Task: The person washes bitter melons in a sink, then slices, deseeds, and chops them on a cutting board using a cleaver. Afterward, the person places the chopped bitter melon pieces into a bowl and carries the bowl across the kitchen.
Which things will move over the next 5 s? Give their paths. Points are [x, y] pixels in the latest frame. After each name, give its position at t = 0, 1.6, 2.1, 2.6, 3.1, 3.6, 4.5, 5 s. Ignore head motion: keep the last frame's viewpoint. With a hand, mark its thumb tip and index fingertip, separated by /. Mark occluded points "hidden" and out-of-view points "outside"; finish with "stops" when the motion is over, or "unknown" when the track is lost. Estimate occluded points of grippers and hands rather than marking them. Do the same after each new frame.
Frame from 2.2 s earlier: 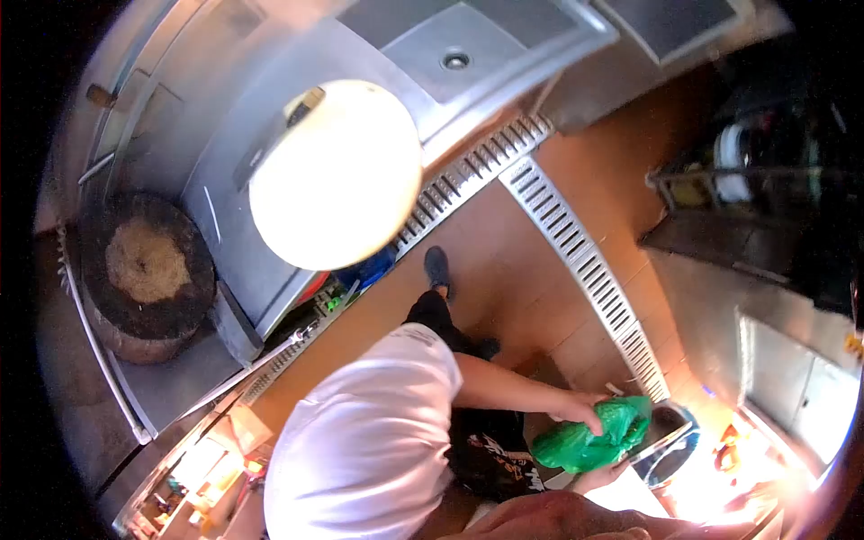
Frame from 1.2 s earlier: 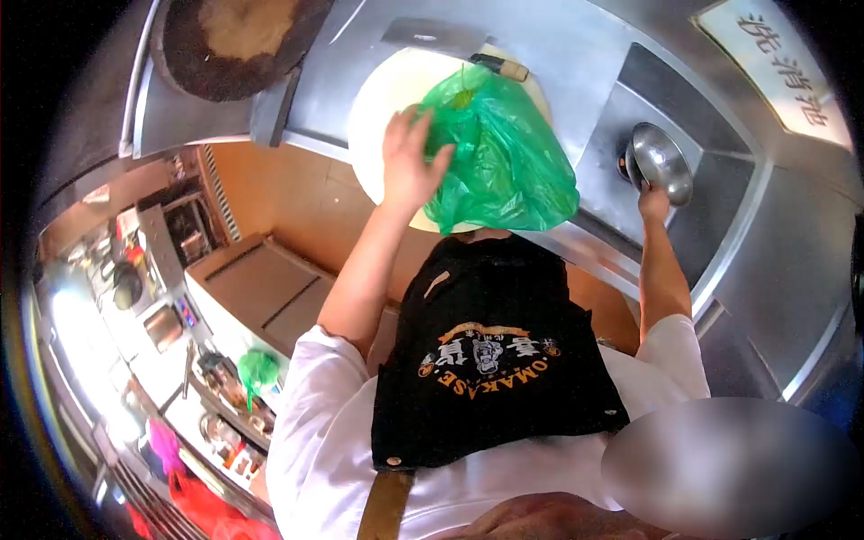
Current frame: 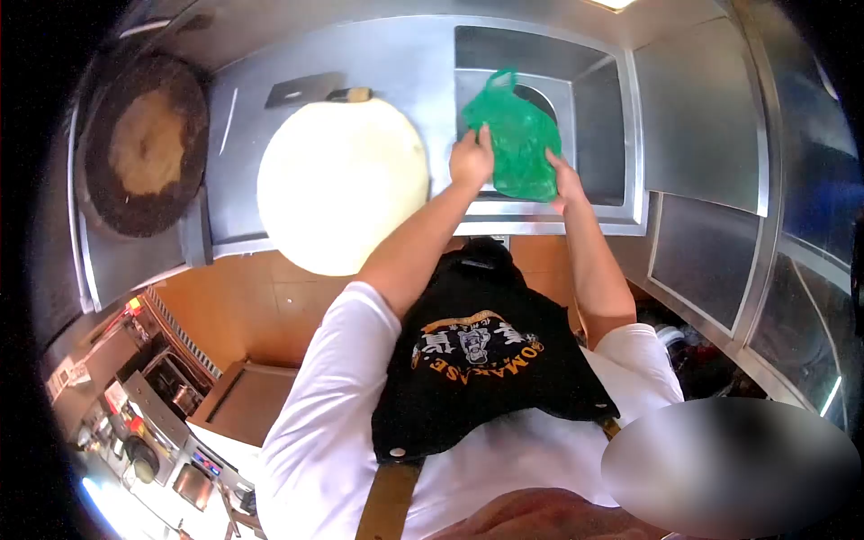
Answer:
green plastic bag: [514, 138] hidden [353, 381] [420, 378] [474, 383] [474, 490] [471, 503] [471, 503]
stainless steel bowl: [535, 108] [535, 108] [550, 108] [521, 117] hidden hidden [526, 139] [504, 134]

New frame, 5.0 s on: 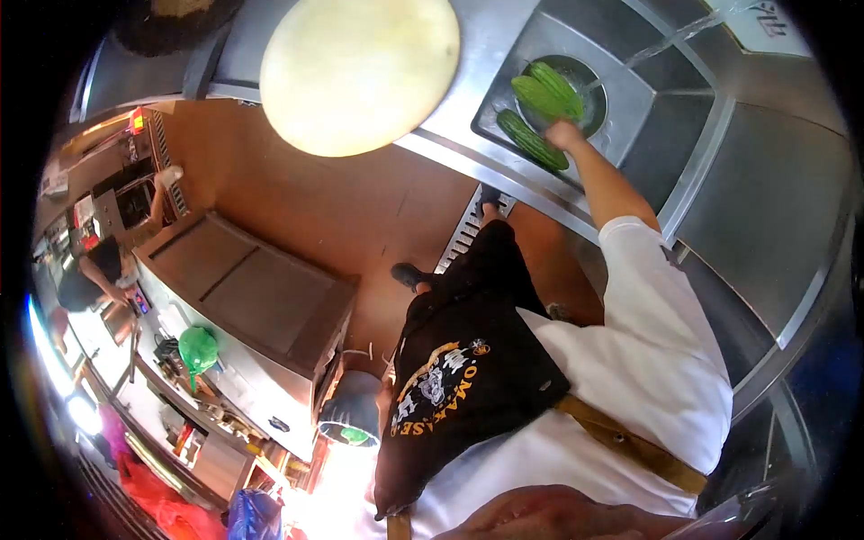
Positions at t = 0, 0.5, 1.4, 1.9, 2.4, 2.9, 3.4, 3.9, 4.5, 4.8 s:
long bitter melon: [531, 139] [517, 130] [582, 101] [571, 116] [572, 107] [592, 92] [542, 88] [341, 47] [316, 55] [316, 55]
tapered bitter melon: [539, 97] [539, 97] [539, 97] [539, 97] [539, 97] [539, 97] [539, 97] [539, 97] [550, 68] [552, 71]
short bitter melon: [558, 89] [558, 89] [558, 89] [558, 89] [558, 89] [558, 89] [558, 89] [558, 89] [575, 84] [591, 108]
left hand: [395, 379]/[395, 380] [368, 330]/[367, 327] [340, 203]/[346, 206] [593, 123]/[580, 111] [590, 79]/[585, 98] [589, 67]/[606, 84] [538, 98]/[519, 69] [368, 83]/[334, 49] [561, 103]/[564, 95] [563, 102]/[572, 92]
right hand: [541, 132]/[543, 130] [526, 143]/[529, 121] [586, 77]/[579, 81] [584, 90]/[570, 90] [589, 70]/[572, 75] [711, 54]/[710, 51] unknown

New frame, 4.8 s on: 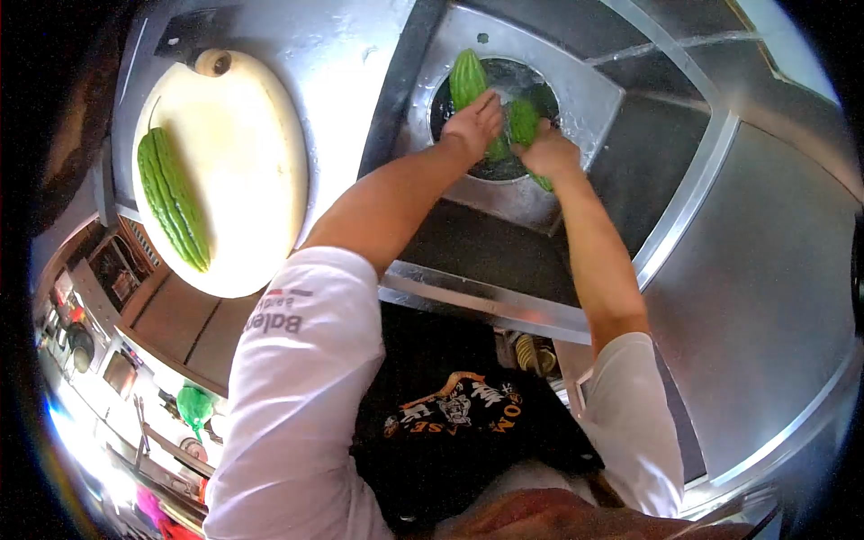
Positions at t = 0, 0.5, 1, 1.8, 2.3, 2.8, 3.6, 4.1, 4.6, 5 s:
stainless steel bowl: [495, 119] [495, 119] [495, 119] [509, 111] [521, 108] [577, 102] [111, 96] stops
steel cleaver: [193, 38] [193, 38] [193, 38] [193, 38] [193, 38] [193, 38] [193, 38] [203, 26] [294, 191] [284, 247]
long bitter melon: [173, 198] [173, 198] [173, 198] [173, 198] [173, 198] [173, 198] [173, 198] [154, 161] [141, 91] [142, 125]
tapered bitter melon: [471, 89] [482, 137] [513, 154] [166, 166] [158, 179] [158, 221] [158, 221] [180, 162] [164, 122] [165, 145]
short bitter melon: [528, 138] [582, 217] [583, 212] [212, 149] [205, 161] [217, 164] [217, 164] [217, 164] [217, 164] [212, 194]
left hand: [486, 138]/[500, 118] [510, 110]/[503, 124] [521, 127]/[518, 134] [236, 195]/[175, 176] [207, 222]/[160, 202] [142, 238]/[121, 224] [138, 257]/[121, 235] [207, 224]/[156, 183] [170, 188]/[146, 140] [224, 223]/[182, 154]
right hand: [513, 148]/[544, 125] [583, 218]/[590, 202] [586, 218]/[595, 202] [532, 150]/[551, 157] [567, 104]/[575, 110] unknown

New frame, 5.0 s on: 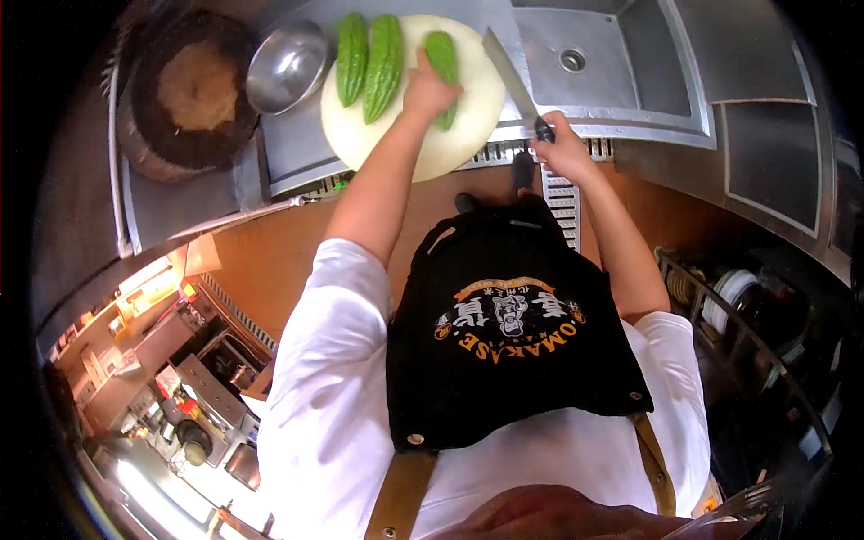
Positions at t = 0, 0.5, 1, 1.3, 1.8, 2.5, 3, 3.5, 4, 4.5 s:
steel cleaver: [512, 78] [461, 99] [462, 91] [466, 104] [455, 112] [412, 119] [393, 134] [369, 137] [355, 133] [407, 126]
short bitter melon: [441, 76] [418, 125] [418, 123] [414, 121] [409, 177] [405, 137] [408, 140] [409, 140] [405, 140] [404, 132]
left hand: [454, 90]/[416, 52] [406, 152]/[397, 124] [413, 155]/[396, 122] [425, 144]/[397, 132] [389, 195]/[393, 190] [448, 148]/[414, 146] [410, 144]/[403, 141] [409, 144]/[400, 139] [405, 139]/[397, 134] [413, 163]/[399, 150]
right hand: [531, 137]/[539, 123] [515, 152]/[516, 137] [525, 134]/[521, 126] [524, 134]/[520, 126] [517, 138]/[512, 129] [466, 118]/[468, 114] [470, 129]/[414, 115] [442, 131]/[388, 122] [422, 127]/[374, 117] [471, 117]/[423, 109]

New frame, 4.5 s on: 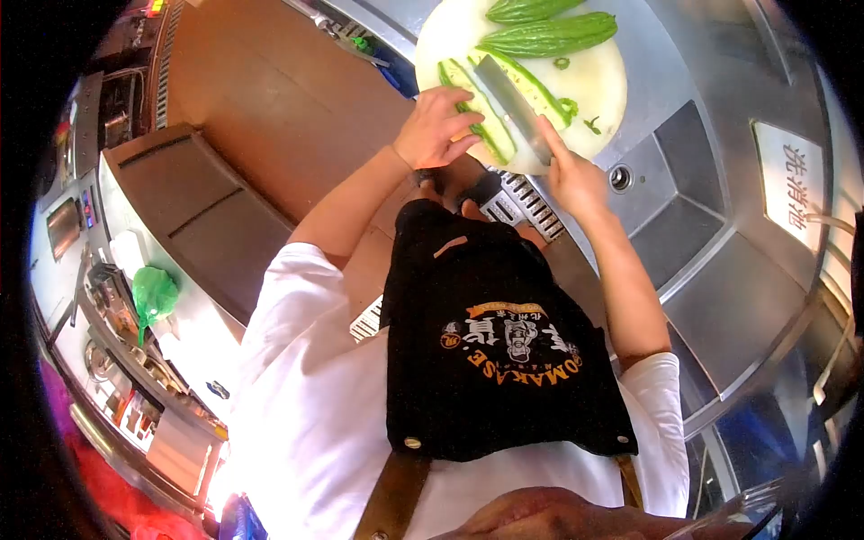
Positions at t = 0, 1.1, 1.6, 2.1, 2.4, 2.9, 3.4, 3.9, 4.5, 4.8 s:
steel cleaver: [510, 105] [472, 79] [501, 98] [619, 139] [605, 113] [546, 74] [503, 43] [508, 58] [574, 93] [557, 177]
long bitter melon: [533, 7] [533, 7] [533, 7] outside outside stops
tapered bitter melon: [548, 36] [548, 36] [548, 36] [586, 31] [568, 21] stops
left hand: [476, 135]/[484, 116] [481, 130]/[481, 114] [481, 136]/[483, 119] [547, 45]/[561, 4] [531, 73]/[537, 52] [506, 96]/[516, 80] [506, 99]/[515, 84] [505, 99]/[509, 85] [524, 86]/[522, 73] [504, 104]/[515, 95]
right hand: [554, 164]/[541, 117] [528, 141]/[501, 87] [549, 167]/[534, 114] [624, 201]/[641, 160] [625, 182]/[628, 137] [591, 148]/[570, 91] [553, 121]/[531, 64] [552, 136]/[534, 82] [602, 159]/[598, 128] [545, 217]/[542, 214]

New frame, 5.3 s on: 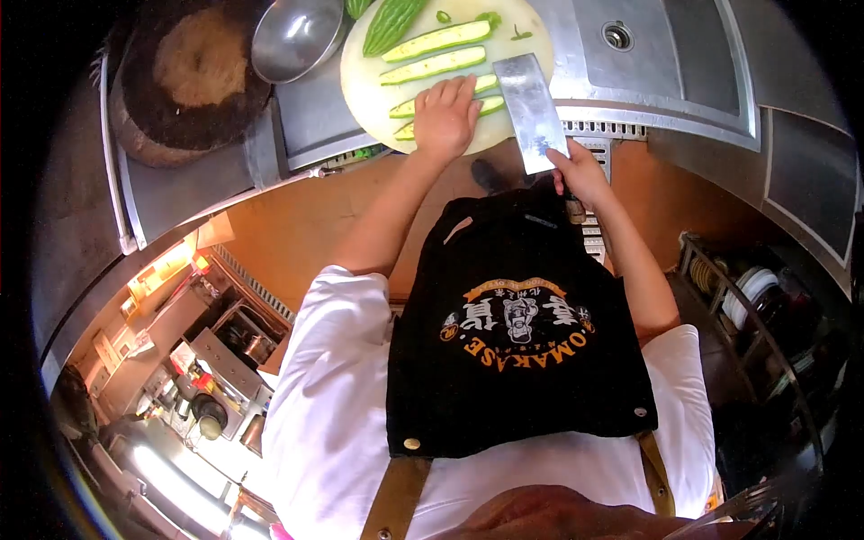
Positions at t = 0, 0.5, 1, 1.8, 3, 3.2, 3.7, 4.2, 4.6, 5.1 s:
steel cleaver: [531, 112] [513, 96] [492, 105] [463, 132] [385, 117] [353, 101] [556, 101] [537, 98] [531, 95] [503, 127]
pair of bitter melon strips: [448, 108] [444, 107] [442, 103] [436, 107] [446, 99] [446, 99] [439, 97] [338, 104] [319, 125] [319, 125]
pair of bitter melon strips: [435, 53] [435, 53] [435, 53] [435, 53] [435, 53] [435, 53] [435, 53] [435, 53] [441, 42] [421, 83]
bitter melon pith slices: hidden hidden hidden [465, 92] [410, 82] [323, 16] [306, 27] stops
left hand: [479, 105]/[473, 79] [479, 105]/[475, 80] [453, 110]/[433, 79] [443, 117]/[418, 87] [398, 94]/[345, 71] [315, 39]/[272, 34] [448, 121]/[437, 87] [353, 126]/[337, 109] [422, 71]/[416, 42] [425, 110]/[417, 87]
right hand: [547, 151]/[543, 152] [530, 135]/[529, 139] [508, 137]/[510, 143] [475, 164]/[480, 171] [405, 150]/[415, 135] [398, 131]/[407, 119] [561, 148]/[562, 147] [547, 142]/[547, 143] [543, 141]/[546, 142] [548, 165]/[551, 158]

